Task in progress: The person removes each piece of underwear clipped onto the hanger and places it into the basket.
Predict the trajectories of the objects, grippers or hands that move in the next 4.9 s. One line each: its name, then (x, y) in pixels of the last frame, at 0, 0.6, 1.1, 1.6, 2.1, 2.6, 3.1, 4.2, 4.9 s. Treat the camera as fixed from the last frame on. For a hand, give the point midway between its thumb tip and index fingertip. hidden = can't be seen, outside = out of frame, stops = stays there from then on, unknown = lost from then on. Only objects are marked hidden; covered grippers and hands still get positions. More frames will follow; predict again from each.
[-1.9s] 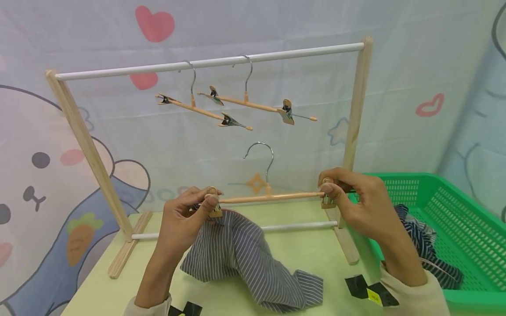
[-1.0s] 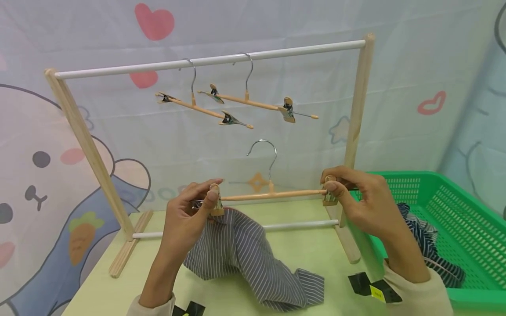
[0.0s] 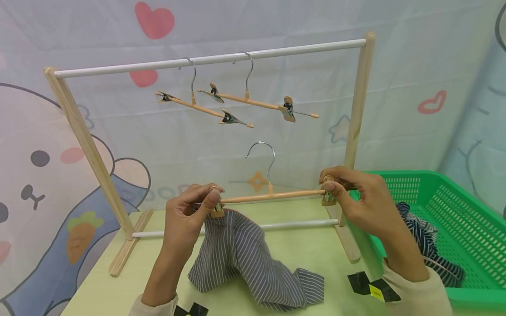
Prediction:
gray striped underwear: (252, 258) (251, 259) (251, 259) (251, 261) (247, 271) (253, 289) stops
right hand: (324, 181) (323, 180) (323, 180) (321, 180) (322, 181) (321, 180) (323, 180) (323, 182) (343, 188)

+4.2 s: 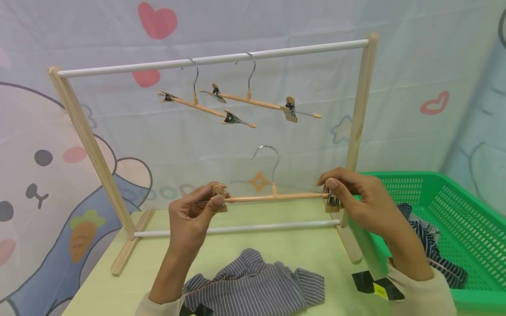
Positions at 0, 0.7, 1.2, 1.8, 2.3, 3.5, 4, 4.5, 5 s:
wooden clip hanger: (275, 196) (270, 191) (275, 193) (284, 189) (307, 177) (326, 143) (326, 127) (315, 100) (308, 86)
left hand: (235, 191) (230, 189) (235, 192) (238, 186) (236, 185) (240, 185) (241, 186) (250, 193) (258, 206)
right hand: (325, 182) (345, 189) (329, 190) (343, 187) (361, 178) (374, 152) (377, 135) (364, 106) (355, 91)

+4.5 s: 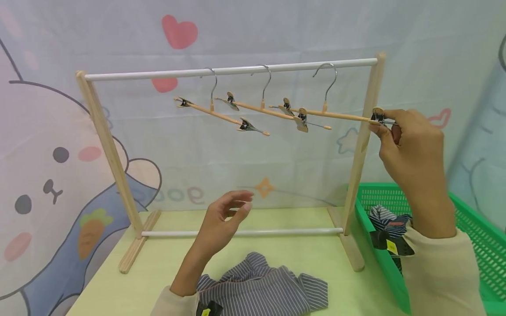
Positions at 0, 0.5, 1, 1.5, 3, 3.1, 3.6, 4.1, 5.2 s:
wooden clip hanger: (325, 112) (319, 99) (310, 108) stops
gray striped underwear: (261, 291) (261, 291) (261, 291) (261, 291) (261, 291) (261, 291) (265, 301) (268, 300) (272, 268)
left hand: (259, 197) (265, 211) (277, 238) (278, 256) (271, 275) (271, 275) (271, 274) (271, 280) (280, 225)
right hand: (372, 121) (364, 106) (352, 109) (355, 119) (346, 169) (344, 171) (330, 179) (313, 188) (286, 217)

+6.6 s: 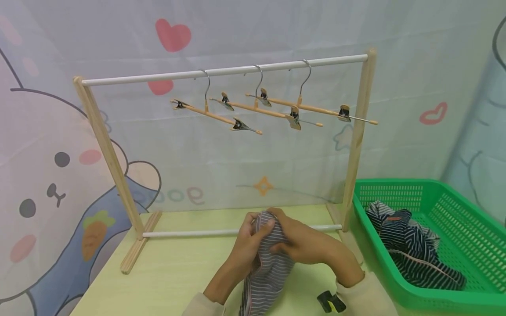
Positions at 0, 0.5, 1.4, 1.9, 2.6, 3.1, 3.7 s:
gray striped underwear: (266, 266) (276, 262) (304, 234) (356, 199) (420, 186) (433, 189) (426, 214)
left hand: (276, 215) (278, 216) (283, 216) (285, 219) stops
right hand: (272, 224) (277, 217) (310, 196) (374, 170) (453, 162) (462, 168) (441, 189)

